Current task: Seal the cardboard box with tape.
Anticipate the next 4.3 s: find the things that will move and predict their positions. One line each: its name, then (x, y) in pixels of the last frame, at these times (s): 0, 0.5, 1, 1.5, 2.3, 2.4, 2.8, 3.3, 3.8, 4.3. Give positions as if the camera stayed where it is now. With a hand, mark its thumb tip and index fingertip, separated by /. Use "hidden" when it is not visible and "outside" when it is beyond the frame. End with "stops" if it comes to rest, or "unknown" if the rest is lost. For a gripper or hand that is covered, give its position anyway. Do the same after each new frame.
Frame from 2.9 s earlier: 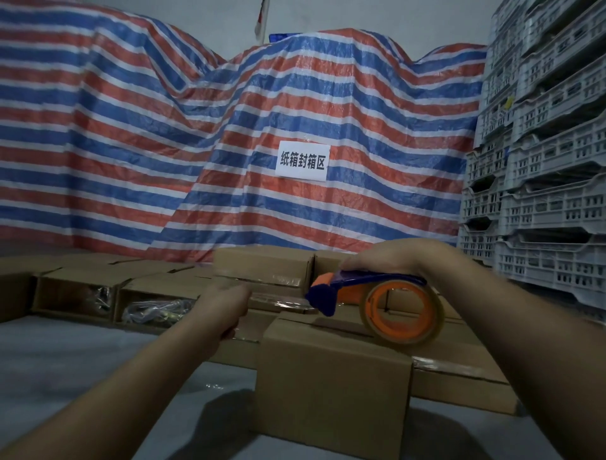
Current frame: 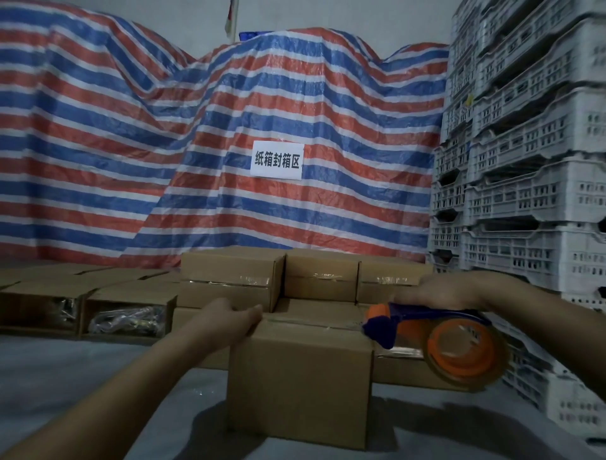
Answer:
orange and blue tape dispenser: hidden hidden (507, 358) (445, 358) (434, 406) (444, 412) (475, 408) stops
brown cardboard box: (301, 379) (303, 381) (305, 383) (305, 385) (307, 382) (308, 383) (307, 382) (305, 381) (300, 379) (319, 347)

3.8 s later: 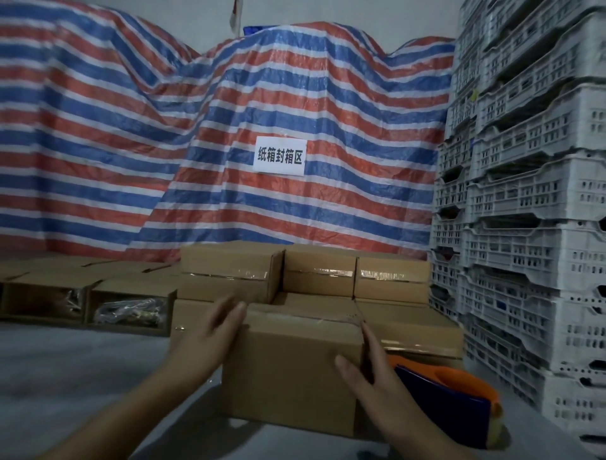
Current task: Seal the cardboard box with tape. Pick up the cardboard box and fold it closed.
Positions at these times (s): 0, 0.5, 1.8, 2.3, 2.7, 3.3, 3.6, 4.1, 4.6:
brown cardboard box: (294, 368) (312, 338) (317, 282) (318, 279) (321, 273) stops
left hand: (244, 305)/(243, 292) (275, 295)/(274, 305) (306, 264)/(287, 247) (269, 244)/(267, 236) (181, 224)/(169, 255) (41, 283)/(9, 324) outside outside outside
right hand: (336, 359)/(352, 312) (355, 328)/(363, 302) (345, 272)/(349, 271) (352, 260)/(360, 256) (270, 220)/(273, 215) (91, 268)/(89, 269) (10, 286)/(22, 283) outside outside

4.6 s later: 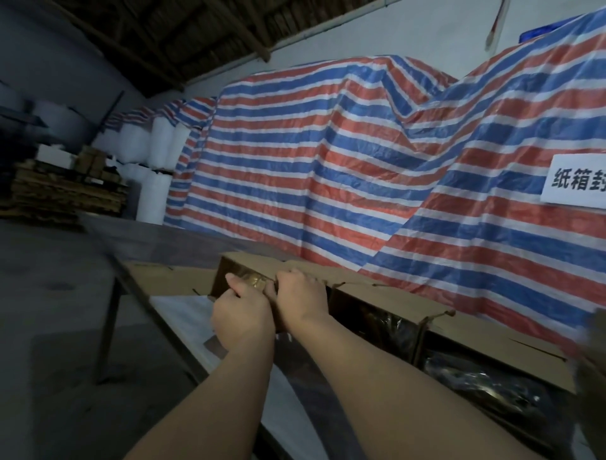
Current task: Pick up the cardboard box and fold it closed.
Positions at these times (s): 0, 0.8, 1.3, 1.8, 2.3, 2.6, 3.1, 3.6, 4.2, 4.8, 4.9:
brown cardboard box: (260, 285) (351, 292) outside hidden hidden hidden hidden hidden hidden hidden hidden
left hand: (226, 275)/(256, 297) (221, 217)/(230, 241) (410, 256)/(411, 266) outside unknown
right hand: (268, 281)/(276, 294) (376, 256)/(372, 273) (604, 314)/(599, 336) unknown

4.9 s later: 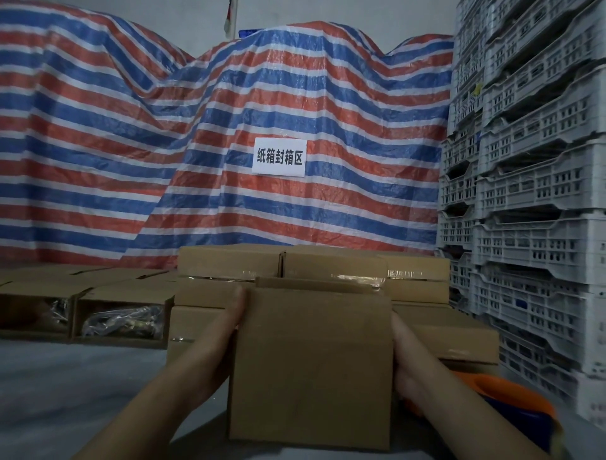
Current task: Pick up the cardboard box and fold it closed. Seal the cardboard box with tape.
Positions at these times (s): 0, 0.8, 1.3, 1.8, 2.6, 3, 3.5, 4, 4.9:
orange and blue tape dispenser: (497, 408) (497, 408) (497, 408) (497, 408) (497, 408) (475, 414) (462, 329) (335, 271) (329, 273)
brown cardboard box: (312, 365) (309, 375) (308, 377) (308, 377) (306, 379) (308, 388) (311, 387) (315, 382) (315, 382)
left hand: (246, 290)/(271, 305) (260, 309)/(258, 278) (262, 305)/(264, 310) (260, 310)/(265, 312) (354, 352)/(340, 307) (357, 350)/(341, 311) (327, 277)/(332, 294) (255, 244)/(296, 281) (271, 282)/(279, 280)
right hand: (359, 310)/(342, 317) (350, 318)/(337, 303) (352, 311)/(336, 298) (346, 315)/(335, 306) (353, 305)/(343, 308) (423, 355)/(458, 375) (448, 274)/(472, 335) (310, 224)/(315, 248) (306, 222)/(314, 248)

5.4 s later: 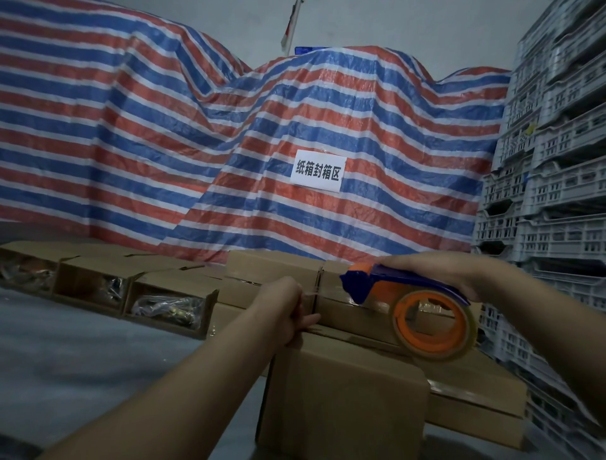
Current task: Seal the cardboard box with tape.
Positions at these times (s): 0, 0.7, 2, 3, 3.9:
orange and blue tape dispenser: (414, 308) (383, 322) (404, 323) (482, 346) (565, 386)
brown cardboard box: (345, 398) (345, 398) (348, 407) (352, 414) (354, 407)
left hand: (297, 299)/(304, 294) (265, 325)/(270, 326) (301, 324)/(294, 344) (392, 377)/(368, 347) (449, 403)/(435, 356)
right hand: (373, 262)/(384, 287) (332, 283)/(356, 296) (348, 279)/(379, 300) (412, 304)/(447, 327) (476, 323)/(512, 358)

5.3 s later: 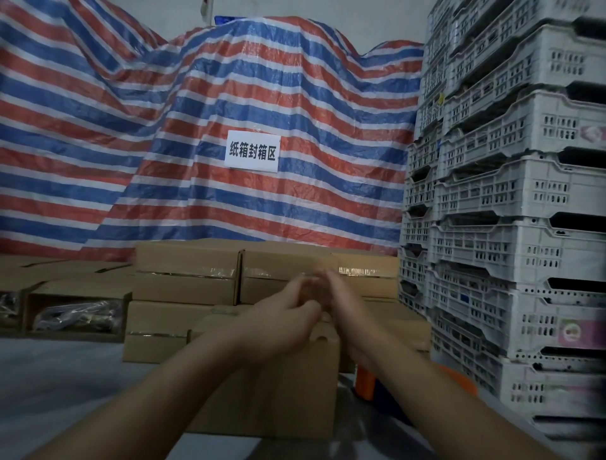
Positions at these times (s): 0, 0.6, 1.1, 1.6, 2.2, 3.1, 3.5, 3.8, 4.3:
brown cardboard box: (267, 379) (265, 372) (291, 343) (415, 259) (383, 286) stops
left hand: (322, 299)/(326, 270) (208, 279)/(206, 271) (249, 315)/(239, 292) (397, 268)/(367, 216) (368, 278)/(359, 256) (369, 268)/(356, 256) (366, 270)/(354, 257) (367, 275)/(349, 257) (358, 270)/(347, 259)
right hand: (320, 270)/(301, 275) (331, 304)/(314, 320) (309, 360)/(332, 310) (443, 249)/(437, 253) (416, 261)/(406, 269) (429, 250)/(422, 277) (425, 252)/(423, 276) stops

